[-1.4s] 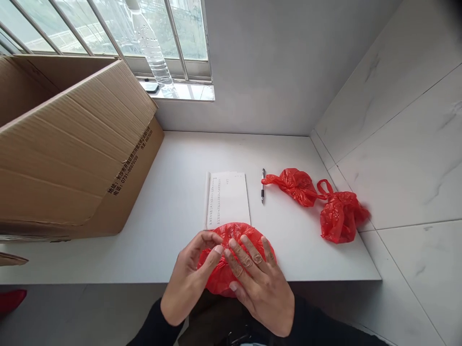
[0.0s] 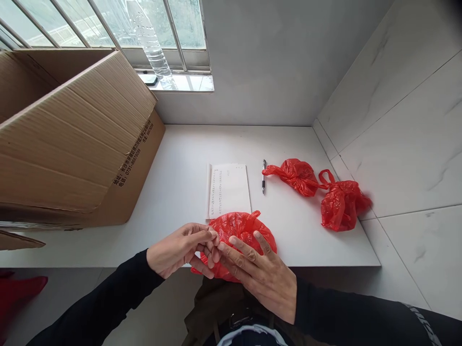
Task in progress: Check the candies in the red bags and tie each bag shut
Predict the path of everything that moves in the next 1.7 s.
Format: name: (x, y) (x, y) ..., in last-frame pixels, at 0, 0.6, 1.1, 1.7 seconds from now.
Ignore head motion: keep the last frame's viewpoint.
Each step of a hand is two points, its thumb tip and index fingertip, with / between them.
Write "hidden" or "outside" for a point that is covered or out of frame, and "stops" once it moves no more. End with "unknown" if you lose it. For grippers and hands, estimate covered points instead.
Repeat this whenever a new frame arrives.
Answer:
left hand: (222, 235)/(218, 253) (231, 246)/(219, 251) (230, 239)/(221, 243) (228, 231)/(231, 240)
right hand: (250, 267)/(219, 256) (251, 269)/(220, 251) (241, 269)/(222, 248) (235, 237)/(233, 238)

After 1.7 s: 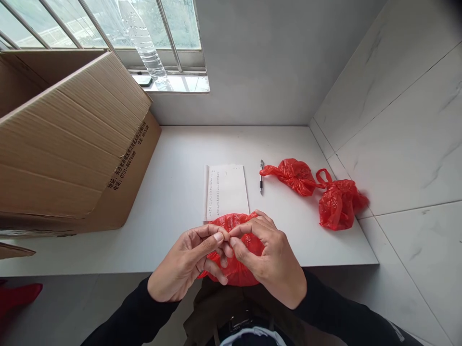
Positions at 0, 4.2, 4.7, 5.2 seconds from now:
red plastic bag of candies: (296, 176) (296, 176) (302, 173) (263, 252)
right hand: (233, 241)/(231, 242) (321, 184)/(322, 183) (300, 192)/(302, 177) (277, 245)/(266, 235)

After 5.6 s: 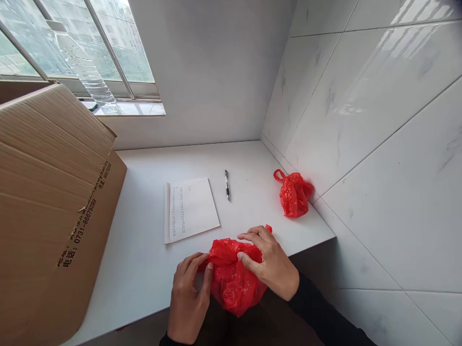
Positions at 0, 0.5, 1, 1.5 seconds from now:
red plastic bag of candies: (235, 276) (232, 270) (221, 272) (220, 272)
left hand: (211, 265)/(210, 256) (205, 264)/(202, 266) unknown
right hand: (243, 254)/(237, 239) (238, 241)/(232, 238) (238, 249)/(229, 248) (246, 246)/(237, 245)

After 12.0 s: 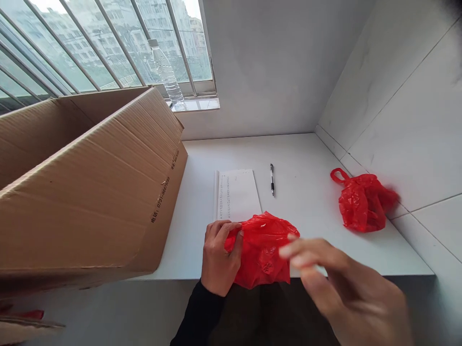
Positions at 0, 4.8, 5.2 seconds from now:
red plastic bag of candies: (263, 250) (239, 254) (241, 257)
left hand: (239, 232)/(242, 228) (218, 256)/(208, 247) (224, 265)/(211, 237)

